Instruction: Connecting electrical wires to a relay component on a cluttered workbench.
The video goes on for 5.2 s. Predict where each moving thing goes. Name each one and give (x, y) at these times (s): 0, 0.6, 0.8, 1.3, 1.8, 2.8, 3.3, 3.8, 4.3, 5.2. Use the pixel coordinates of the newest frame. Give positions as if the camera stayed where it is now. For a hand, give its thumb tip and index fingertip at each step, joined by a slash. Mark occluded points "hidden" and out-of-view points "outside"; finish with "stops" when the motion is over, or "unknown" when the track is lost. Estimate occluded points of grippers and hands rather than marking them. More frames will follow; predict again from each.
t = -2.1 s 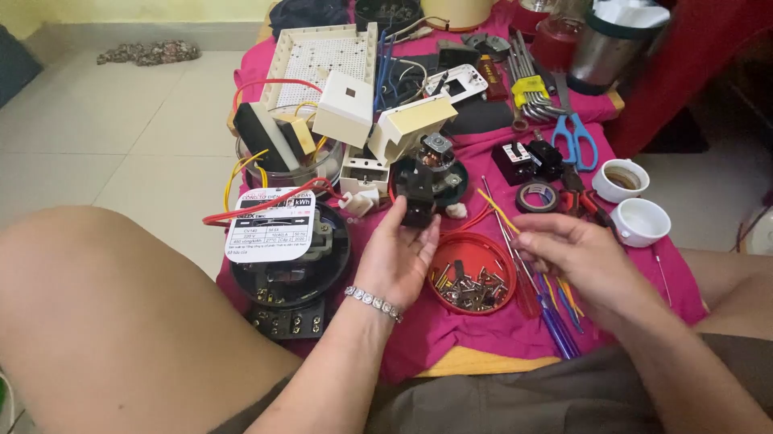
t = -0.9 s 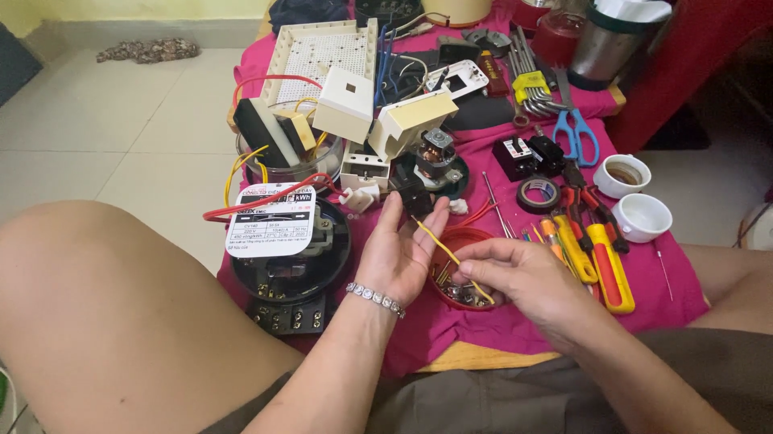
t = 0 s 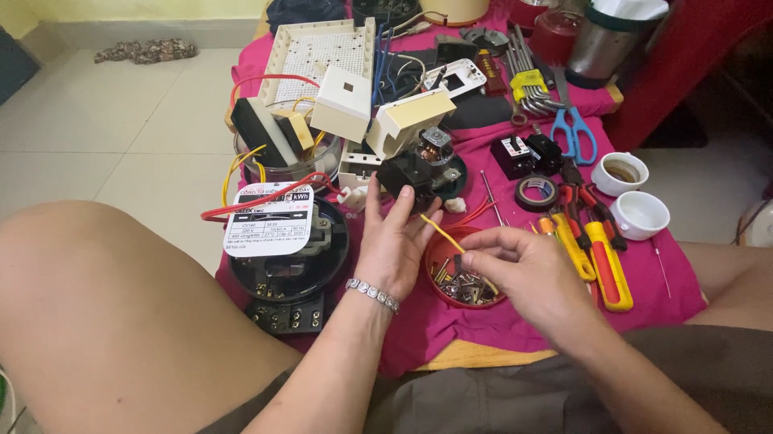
black relay block: (406, 183) (414, 182) (415, 179) (410, 183) (410, 182) (420, 191) (468, 220) (485, 240) (490, 243) (501, 231)
short yellow wire: (459, 248) (451, 249) (451, 249) (432, 267) (414, 269) (406, 274) (413, 292) (415, 298) (425, 291) (456, 235)
long red-handled screwdriver: (499, 218) (499, 218) (499, 218) (499, 218) (499, 218) (547, 249) (599, 224) (552, 238) (540, 226) (542, 226)
left hand: (408, 186)/(374, 174) (412, 182)/(406, 180) (415, 181)/(411, 184) (415, 191)/(412, 197) (406, 186)/(407, 197) (419, 198)/(421, 205) (457, 220)/(456, 228) (471, 243)/(469, 246) (455, 245)/(474, 233) (454, 250)/(456, 226)
right hand: (469, 263)/(463, 243) (453, 265)/(451, 247) (456, 264)/(453, 249) (428, 276)/(433, 264) (526, 263)/(531, 268) (525, 275)/(532, 262) (523, 233)/(530, 229) (500, 237)/(493, 219) (511, 239)/(503, 226) (522, 208)/(532, 227)

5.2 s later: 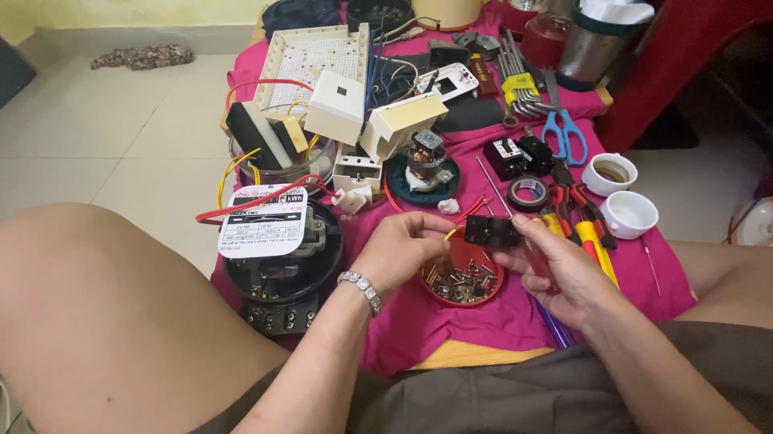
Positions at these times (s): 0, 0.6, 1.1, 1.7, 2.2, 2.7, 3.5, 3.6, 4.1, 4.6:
black relay block: (492, 231) (489, 235) (485, 239) (481, 235) (475, 230) (467, 235) stops
short yellow wire: (448, 236) (449, 231) (452, 231) (424, 211) (400, 194) (395, 206) (390, 220) stops
left hand: (446, 251)/(448, 228) (444, 243)/(445, 233) (443, 233)/(447, 229) (448, 223)/(446, 224) (444, 217)/(436, 216) (435, 217)/(431, 209) (441, 223)/(439, 207) (441, 222)/(441, 208) (439, 219)/(444, 212) (426, 209)/(442, 205)
right hand: (511, 209)/(522, 227) (510, 215)/(519, 231) (507, 225)/(509, 232) (500, 220)/(503, 234) (498, 215)/(500, 231) (490, 222)/(494, 237) stops

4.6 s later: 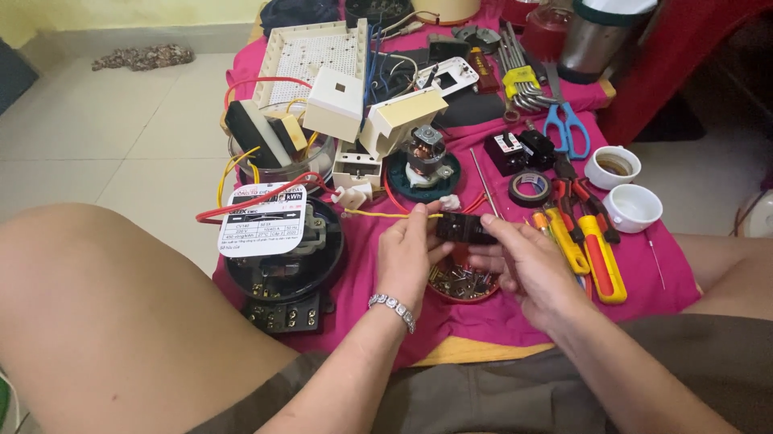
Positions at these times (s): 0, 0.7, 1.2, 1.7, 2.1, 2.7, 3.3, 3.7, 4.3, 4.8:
black relay block: (465, 229) (468, 226) (466, 226) (462, 226) (461, 227) (457, 228) (457, 231) (454, 230) (448, 227) (428, 212)
short yellow wire: (389, 216) (385, 217) (385, 215) (381, 213) (385, 213) (382, 216) (383, 217) (379, 213) (373, 216) (356, 207)
long red-handled screwdriver: (498, 216) (498, 213) (496, 212) (495, 213) (497, 214) (496, 217) (495, 218) (492, 216) (485, 212) (505, 261)
left hand: (423, 204)/(440, 200) (409, 201)/(430, 197) (410, 201)/(429, 195) (412, 202)/(424, 198) (418, 204)/(432, 210) (421, 206)/(432, 202) (419, 209)/(436, 209) (421, 211)/(429, 207) (415, 211)/(425, 213) (392, 200)/(410, 198)
right hand: (485, 214)/(491, 228) (489, 212)/(496, 228) (486, 211)/(494, 227) (482, 214)/(489, 228) (482, 215)/(489, 229) (474, 218)/(489, 226) (475, 220)/(488, 227) (472, 221)/(487, 226) (473, 211)/(479, 223) (518, 296)/(506, 262)

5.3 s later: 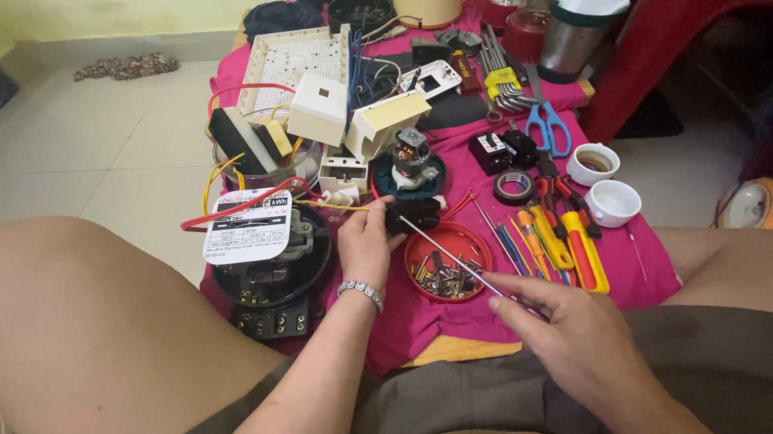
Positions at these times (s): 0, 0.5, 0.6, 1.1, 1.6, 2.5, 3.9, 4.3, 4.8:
long red-handled screwdriver: (488, 285) (487, 284) (485, 285) (486, 291) (473, 296) (472, 290) (469, 287) (466, 280) (466, 281)
right hand: (500, 309)/(491, 286) (496, 306)/(488, 288) (493, 302)/(481, 286) (506, 281)/(480, 287) (491, 292)/(465, 291) (478, 300)/(468, 290) (490, 280)/(467, 290) (477, 291)/(461, 278) (475, 296)/(463, 287)

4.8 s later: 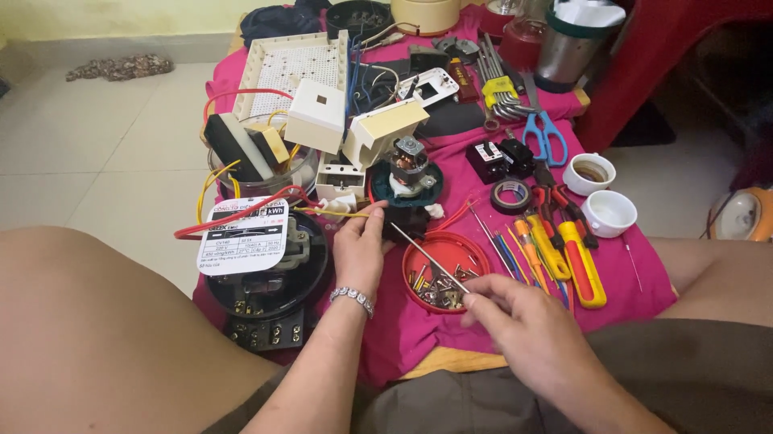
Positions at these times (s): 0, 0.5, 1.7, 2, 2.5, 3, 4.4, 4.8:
black relay block: (405, 223) (405, 223) (406, 224) (407, 224) (404, 222) (408, 220) (409, 209) (406, 204)
short yellow wire: (337, 213) (339, 214) (338, 218) (338, 218) (337, 218) (339, 213) (334, 228) (329, 230)
long red-handled screwdriver: (466, 291) (469, 294) (469, 294) (470, 296) (466, 293) (465, 290) (480, 299) (508, 254)
left hand: (377, 213)/(388, 206) (378, 214)/(389, 205) (380, 214)/(388, 206) (379, 213)/(389, 206) (367, 204)/(389, 205) (380, 214)/(390, 202) (379, 203)/(390, 195) (369, 199)/(379, 192)
right hand: (475, 306)/(463, 296) (471, 311)/(459, 289) (471, 308)/(459, 284) (486, 295)/(457, 281) (471, 306)/(457, 284) (478, 295)/(455, 282) (500, 285)/(463, 280) (532, 271)/(502, 261)

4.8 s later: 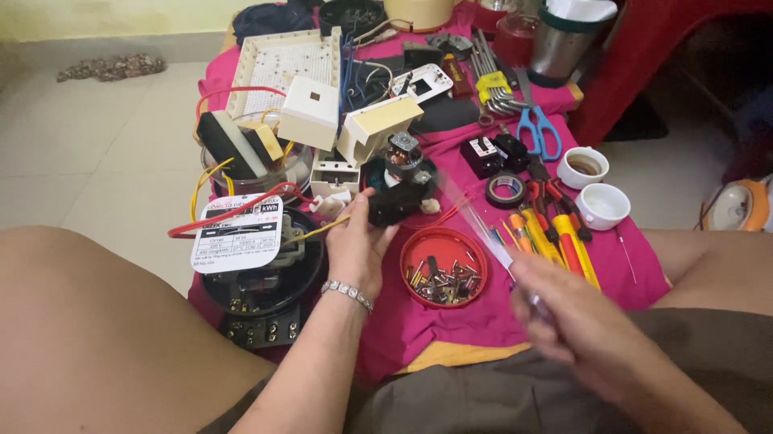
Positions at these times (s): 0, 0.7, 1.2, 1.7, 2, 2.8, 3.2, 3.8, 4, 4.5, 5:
black relay block: (396, 203) (409, 214) (414, 216) (416, 219) (414, 208) (422, 205) (427, 208) (464, 211) stops
short yellow wire: (320, 230) (338, 229) (338, 235) (342, 232) (339, 236) (348, 241) (351, 239) (400, 198) (400, 196) (398, 197) (393, 210)
long red-handled screwdriver: (498, 251) (472, 237) (472, 237) (472, 237) (472, 237) hidden hidden hidden hidden hidden hidden
short yellow wire: (517, 241) (517, 241) (517, 241) (503, 251) (465, 238) (403, 260) (397, 265) (390, 270) (421, 224) (417, 229) (413, 232)
left hand: (359, 199)/(370, 191) (378, 208)/(392, 210) (383, 211)/(395, 206) (388, 208)/(391, 205) (380, 205)/(390, 196) (390, 207)/(393, 198) (398, 207)/(404, 198) (416, 228)/(414, 207) (428, 225)/(430, 213) (431, 235)/(434, 228) (424, 238)/(427, 233)
right hand: (522, 267)/(492, 258) (528, 218)/(529, 214) (534, 267)/(537, 268) (519, 266)/(521, 272) (485, 239)/(480, 242) (446, 208)/(464, 210) (433, 191)/(435, 201) (479, 192)/(482, 218) (480, 191)/(482, 217) (478, 194)/(476, 213) (472, 193)/(480, 205)

